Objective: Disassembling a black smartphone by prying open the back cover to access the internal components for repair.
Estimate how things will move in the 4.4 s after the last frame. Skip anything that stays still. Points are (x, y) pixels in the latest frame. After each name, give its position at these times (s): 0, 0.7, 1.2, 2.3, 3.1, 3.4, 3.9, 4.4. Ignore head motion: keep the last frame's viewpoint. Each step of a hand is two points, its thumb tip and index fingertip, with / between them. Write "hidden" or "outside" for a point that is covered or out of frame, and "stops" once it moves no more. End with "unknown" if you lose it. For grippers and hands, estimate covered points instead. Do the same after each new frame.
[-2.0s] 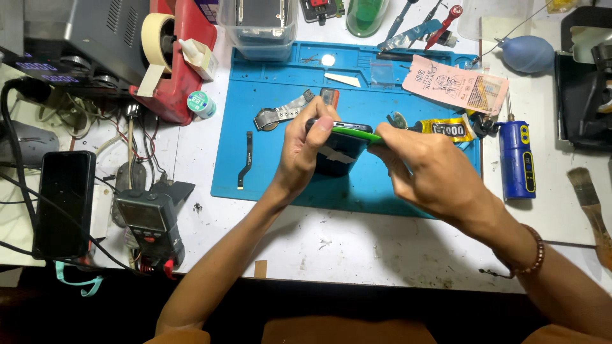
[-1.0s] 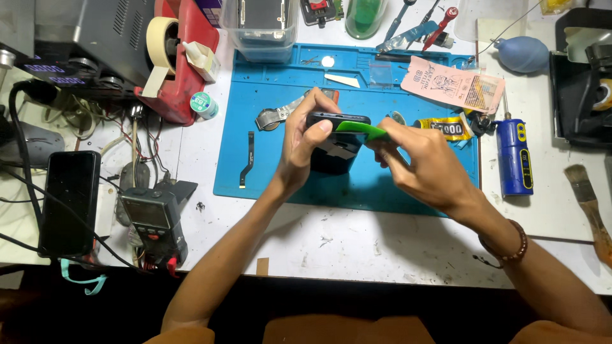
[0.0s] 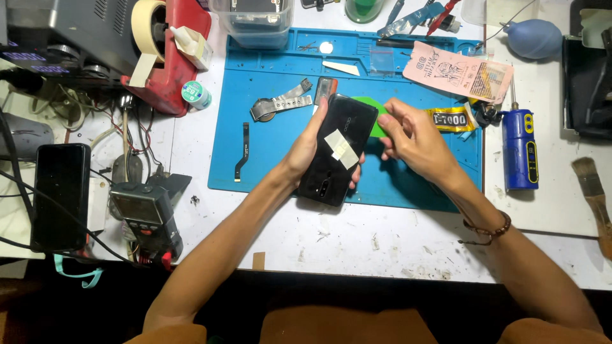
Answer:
green plastic pry card: (377, 116) (372, 131) (373, 135) (373, 111) (380, 113) (381, 122) (379, 125) (377, 128)
left hand: (319, 95)/(365, 156) (326, 96)/(360, 161) (320, 94)/(359, 162) (302, 89)/(369, 136) (303, 90)/(363, 135) (307, 91)/(364, 140) (313, 97)/(365, 150) (316, 97)/(369, 151)
right hand: (380, 117)/(376, 128) (374, 130)/(371, 141) (371, 130)/(366, 142) (376, 124)/(373, 120) (389, 112)/(394, 106) (389, 126)/(385, 133) (378, 127)/(377, 141) (372, 131)/(369, 147)

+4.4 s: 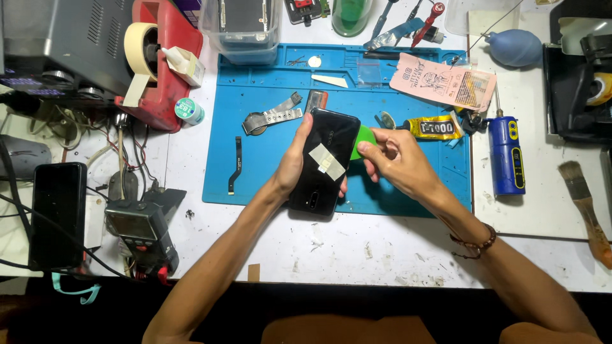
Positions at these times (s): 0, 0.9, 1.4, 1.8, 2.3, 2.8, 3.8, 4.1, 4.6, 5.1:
black smartphone with tape on its back: (324, 163) (329, 164) (328, 159) (330, 176) (335, 160) (282, 128) (296, 142) (296, 144) (302, 149) (306, 151)
green plastic pry card: (362, 141) (367, 145) (363, 137) (371, 138) (387, 129) (330, 170) (343, 159) stops
left hand: (302, 115)/(356, 164) (309, 113)/(360, 164) (303, 119)/(356, 147) (330, 124)/(359, 186) (271, 106)/(354, 128) (256, 90)/(298, 88) (276, 99)/(283, 84) (281, 102)/(290, 86) (290, 106)/(299, 90) (302, 108)/(313, 91)
right hand: (358, 144)/(356, 160) (358, 149)/(359, 163) (365, 138)/(366, 137) (379, 144)/(381, 137) (388, 129)/(384, 122) (333, 170)/(329, 170) (344, 158)/(343, 168) (343, 152)/(339, 159) (338, 152)/(331, 157) (335, 155)/(329, 158)

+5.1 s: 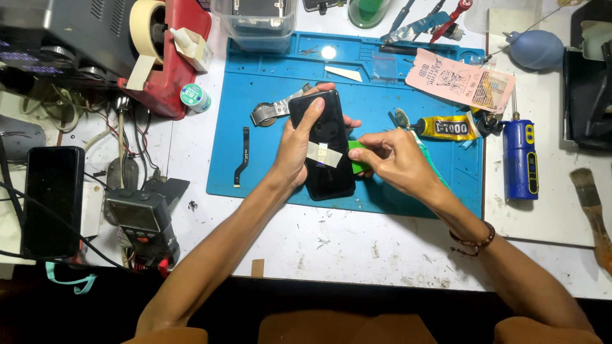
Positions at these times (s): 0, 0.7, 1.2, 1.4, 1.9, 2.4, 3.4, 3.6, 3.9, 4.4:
black smartphone with tape on its back: (321, 145) (321, 146) (324, 148) (325, 148) (320, 144) (261, 111) (313, 146) stops
green plastic pry card: (358, 157) (357, 152) (356, 153) (356, 153) (355, 145) (355, 150) (365, 141) stops
left hand: (321, 100)/(331, 82) (310, 102)/(321, 85) (319, 102)/(329, 84) (323, 104)/(333, 85) (305, 96)/(318, 79) (222, 68)/(234, 50) (259, 114)/(303, 82) (259, 113)/(304, 83) (263, 114)/(304, 86) (262, 119)/(299, 87)
right hand: (350, 151)/(344, 154) (358, 151)/(358, 152) (351, 152)/(352, 152) (353, 152)/(354, 153) (355, 143)/(355, 143) (371, 144)/(371, 139) (338, 166)/(325, 153) (337, 165)/(321, 151) (336, 164)/(319, 150) (335, 166)/(320, 157)

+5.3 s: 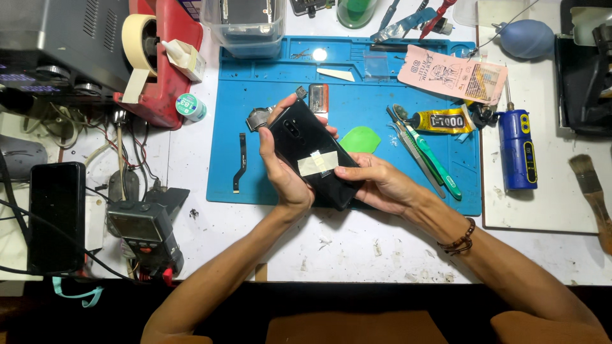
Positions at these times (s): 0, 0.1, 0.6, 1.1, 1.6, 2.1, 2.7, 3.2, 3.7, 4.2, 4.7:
black smartphone with tape on its back: (314, 154) (314, 155) (321, 159) (327, 151) (328, 156) (330, 158) (328, 157) (343, 148) (349, 151) stops
left hand: (258, 131)/(292, 97) (259, 131)/(293, 97) (265, 130)/(303, 99) (266, 117)/(292, 97) (292, 126)/(304, 103) (306, 131)/(303, 108) (303, 129)/(298, 108) (358, 138)/(318, 91) (365, 160)/(332, 89) (359, 164)/(335, 92) (354, 167)/(338, 92)
right hand: (332, 167)/(323, 167) (333, 168)/(324, 167) (335, 170)/(325, 173) (339, 186)/(358, 151) (348, 180)/(338, 149) (348, 163)/(338, 151) (344, 155)/(337, 153) (357, 148)/(346, 140) (373, 152)/(347, 138) (373, 156)/(349, 146) (373, 156)/(350, 149)

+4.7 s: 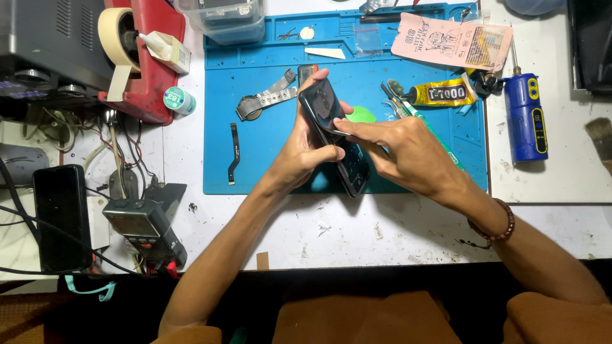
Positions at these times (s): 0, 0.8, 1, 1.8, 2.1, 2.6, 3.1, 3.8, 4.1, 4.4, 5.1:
black smartphone with tape on its back: (335, 137) (337, 138) (336, 138) (338, 138) (338, 138) (335, 137) (337, 137) (370, 157) (367, 154) (352, 140) (302, 111)
green plastic pry card: (361, 117) (361, 117) (361, 117) (361, 117) (361, 117) (361, 117) (361, 117) (361, 117) (361, 117) (366, 116) (375, 116)
left hand: (344, 151)/(322, 72) (342, 153)/(321, 76) (341, 154)/(319, 78) (339, 154)/(321, 78) (338, 155)/(323, 78) (338, 154)/(318, 79) (347, 157)/(313, 82) (373, 170)/(354, 120) (369, 168)/(346, 115) (360, 163)/(337, 76) (287, 107)/(329, 88)
right hand: (362, 138)/(338, 132) (358, 136)/(338, 130) (357, 137)/(337, 131) (360, 135)/(342, 130) (362, 134)/(344, 128) (359, 137)/(340, 128) (353, 136)/(352, 114) (358, 138)/(388, 134) (354, 139)/(392, 143) (373, 125)/(388, 141) (353, 126)/(361, 111)

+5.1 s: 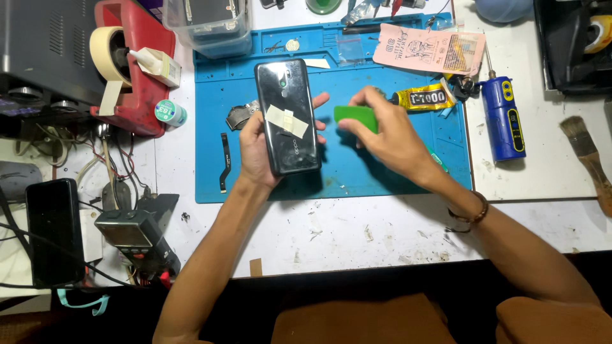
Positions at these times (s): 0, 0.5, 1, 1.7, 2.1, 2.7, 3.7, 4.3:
black smartphone with tape on its back: (288, 117) (290, 115) (307, 124) (307, 135) (313, 147) (312, 155) stops
green plastic pry card: (356, 119) (343, 132) (354, 122) (352, 128) (356, 120) (342, 109) (339, 115) (343, 119)
left hand: (274, 113)/(313, 94) (278, 109)/(284, 123) (307, 124)/(314, 116) (298, 108)/(307, 81) (311, 107)/(325, 90) (278, 103)/(341, 127) (275, 108)/(336, 127) (271, 106)/(336, 118)
right hand: (339, 130)/(346, 116) (330, 135)/(331, 133) (335, 117)/(335, 120) (336, 122)/(337, 125) (342, 112)/(341, 117) (334, 115)/(333, 112) (331, 130)/(332, 124) (335, 135)/(341, 137)

